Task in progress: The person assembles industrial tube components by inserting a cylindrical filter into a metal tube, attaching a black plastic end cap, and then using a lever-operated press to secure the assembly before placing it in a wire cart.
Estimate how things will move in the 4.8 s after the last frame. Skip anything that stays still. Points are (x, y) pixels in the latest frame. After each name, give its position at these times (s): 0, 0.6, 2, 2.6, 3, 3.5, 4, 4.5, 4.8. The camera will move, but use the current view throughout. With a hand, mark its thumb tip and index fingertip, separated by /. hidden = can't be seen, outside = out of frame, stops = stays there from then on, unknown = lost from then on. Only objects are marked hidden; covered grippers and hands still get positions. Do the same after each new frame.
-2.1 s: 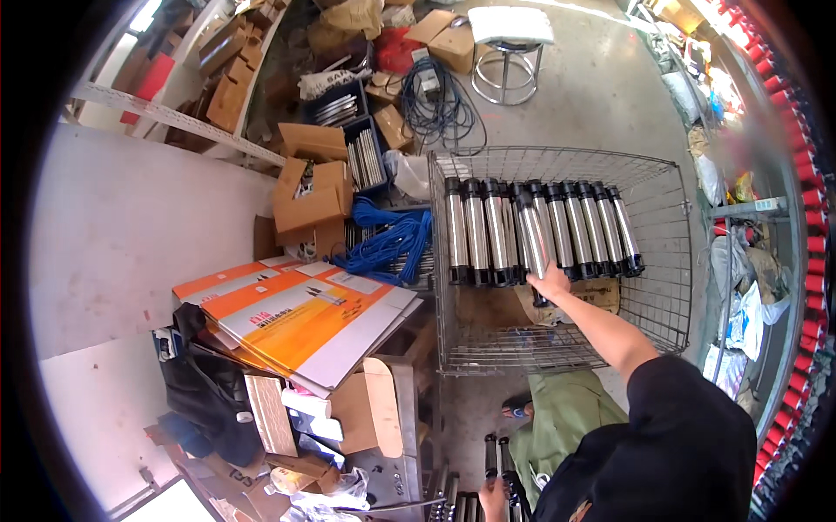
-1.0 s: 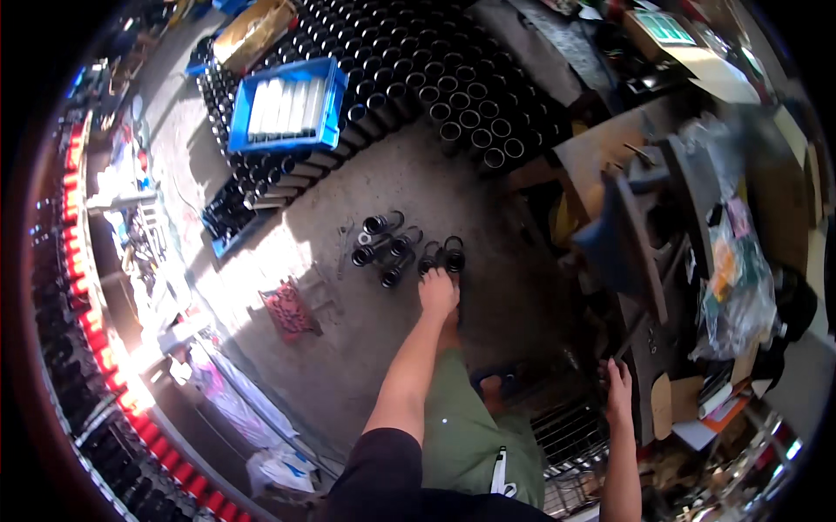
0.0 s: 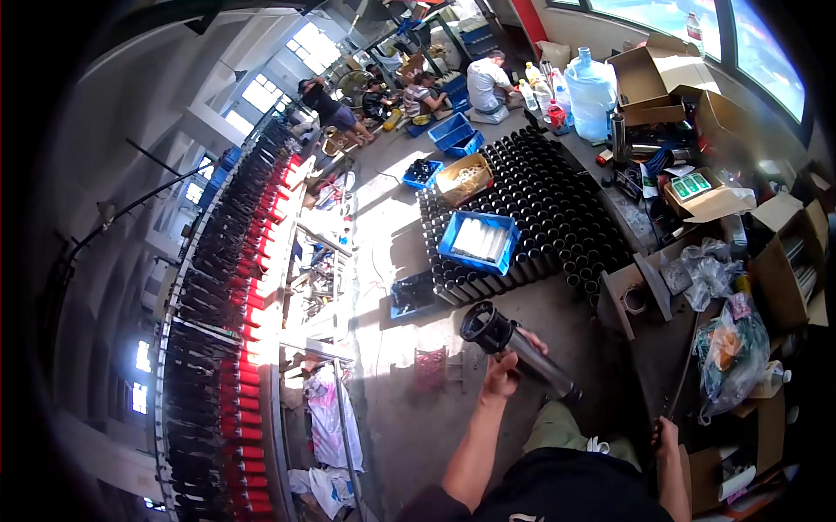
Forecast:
steel tube with black end caps: (528, 355) (640, 254) (644, 259) (645, 254) (665, 268) (656, 251) (650, 260) (665, 261) (650, 252)
long dark metal bar: (682, 376) (685, 405) (739, 265) (541, 270) (754, 202) (655, 269) (689, 201) (689, 269) (596, 285)
left hand: (513, 360)/(524, 333) (649, 217)/(642, 207) (656, 267)/(672, 239) (680, 247)/(668, 220) (696, 260)/(684, 228) (684, 247)/(656, 222) (677, 259)/(667, 229) (682, 271)/(670, 249) (681, 240)/(655, 213)
right hand: (661, 415)/(656, 422) (647, 469)/(640, 487) (796, 335)/(805, 331) (585, 356)/(567, 358) (691, 109)/(681, 103) (673, 422)/(676, 401) (608, 116)/(598, 112) (691, 422)/(717, 381) (629, 368)/(602, 363)

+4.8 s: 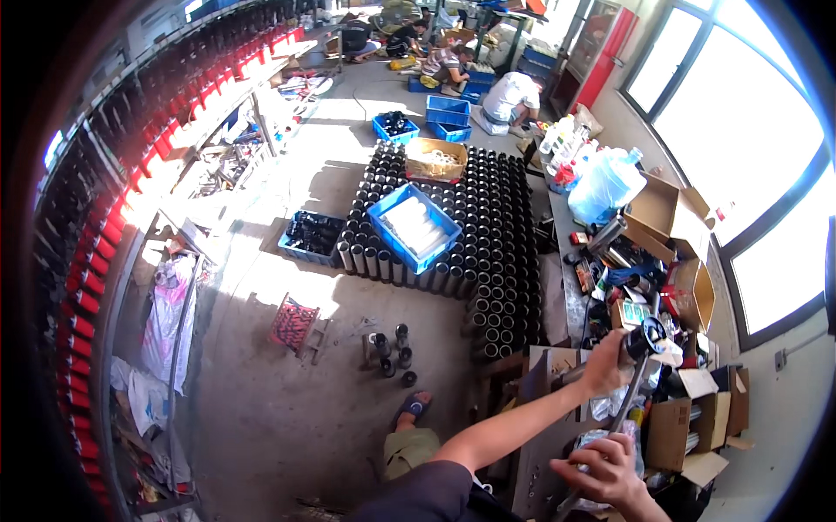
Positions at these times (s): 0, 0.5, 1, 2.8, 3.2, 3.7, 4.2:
steel tube with black end caps: (605, 363) (614, 375) (601, 374) (609, 383) (604, 378) (603, 388) (600, 387)
long dark metal bar: (623, 407) (668, 358) (634, 414) (684, 378) (613, 431) (660, 358) (645, 374)
left hand: (636, 368)/(628, 334) (633, 388)/(641, 360) (623, 385)/(623, 351) (639, 392)/(636, 365) (644, 385)/(637, 359) (631, 409)/(635, 382) (635, 424)/(628, 441)
right hand: (574, 471)/(557, 461) (689, 319)/(689, 313) outside/(575, 506) (688, 418)/(693, 404) (534, 504)/(528, 494) (653, 271)/(650, 271) (666, 283)/(662, 283)

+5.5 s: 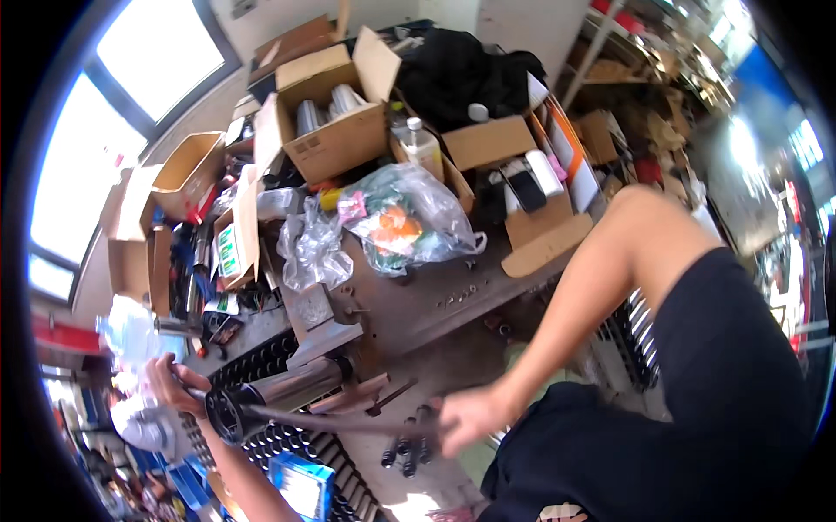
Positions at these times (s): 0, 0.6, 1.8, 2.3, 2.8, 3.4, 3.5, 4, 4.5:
steel tube with black end caps: (286, 390) (271, 387) (278, 386) (282, 387) (280, 389) (335, 447) (367, 453) (402, 403) (357, 436)
long dark metal bar: (300, 419) (276, 444) (240, 340) (236, 342) (264, 299) (449, 300) (436, 303) (423, 299) (422, 316)
left hand: (173, 363)/(171, 354) outside/(381, 519) (218, 434)/(221, 452) (200, 419)/(198, 436) (297, 409)/(263, 378) (365, 474)/(307, 458) (409, 465)/(364, 464) (356, 420)/(410, 382) (315, 468)/(365, 405)
right hand: (442, 456)/(456, 451) (243, 356)/(220, 319) (281, 216)/(279, 203) (316, 270)/(315, 255) (314, 226)/(313, 223) (520, 328)/(527, 331) (502, 330)/(507, 334) (468, 325)/(471, 327) (532, 298)/(532, 301)

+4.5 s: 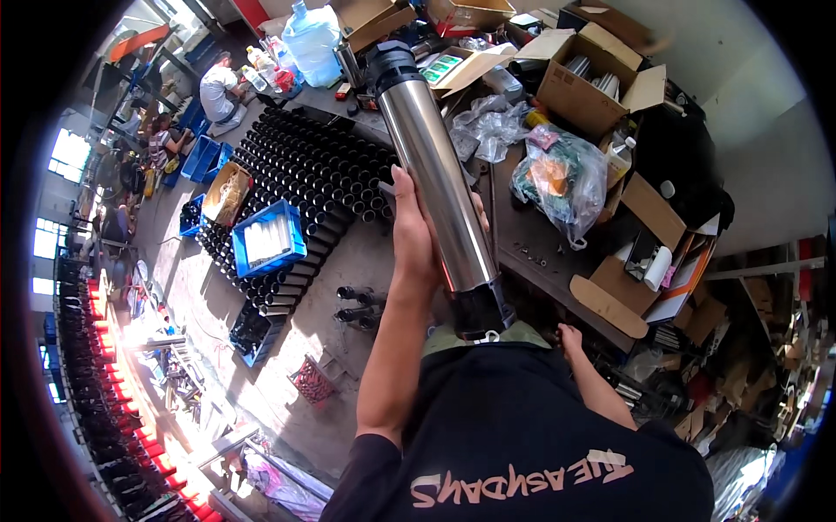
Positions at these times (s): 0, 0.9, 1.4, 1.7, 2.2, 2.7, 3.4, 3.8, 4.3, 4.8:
steel tube with black end caps: (436, 189) (487, 199) (591, 415) (578, 445) (593, 433) hidden hidden hidden hidden hidden
steel tube with black end caps: (391, 303) (391, 303) (391, 303) (391, 303) (391, 303) (391, 303) (393, 303) (367, 285) (414, 136) (434, 151)
long dark metal bar: (494, 219) (494, 219) (494, 219) (494, 219) (494, 219) (497, 235) (502, 259) (537, 243) (554, 258) (526, 206)
left hand: (389, 170)/(463, 183) (476, 201)/(496, 213) (574, 369)/(581, 358) (484, 346)/(479, 342) (437, 338)/(428, 332) (424, 343)/(415, 343) (395, 312)/(392, 320) (377, 279)/(364, 253) (417, 97)/(407, 96) (450, 154)/(442, 117)
right hand: (559, 323)/(557, 325) (525, 300)/(518, 301) (572, 415)/(557, 413) (567, 436)/(554, 441) (577, 424)/(575, 436) (579, 339)/(585, 334) (535, 286)/(537, 304) (555, 319)/(553, 324) (572, 332)/(577, 348) (587, 293)/(593, 304)

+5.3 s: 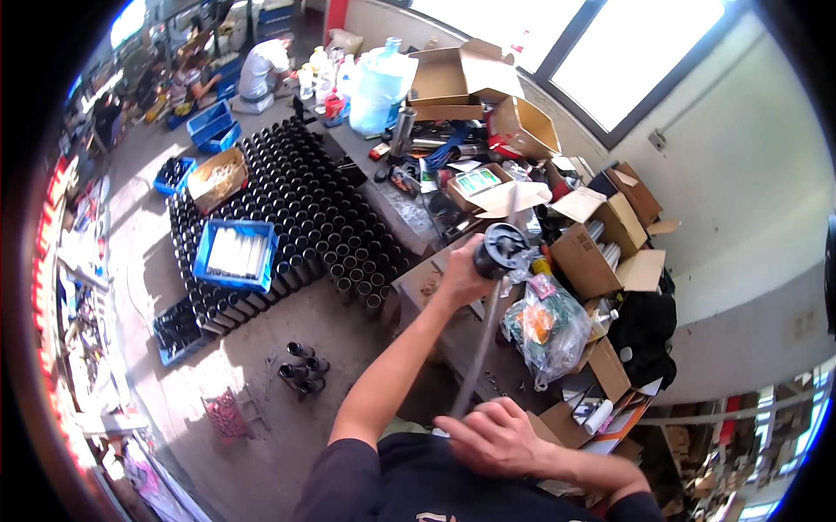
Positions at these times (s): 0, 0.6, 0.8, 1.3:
long dark metal bar: (490, 320) (474, 294) (448, 285) (504, 212)
left hand: (508, 280)/(498, 240) (520, 283)/(514, 248) (515, 281)/(507, 248) (506, 272)/(490, 244)
right hand: (459, 438)/(446, 425) (428, 376)/(395, 360) (400, 339)/(361, 350) (571, 324)/(576, 304)

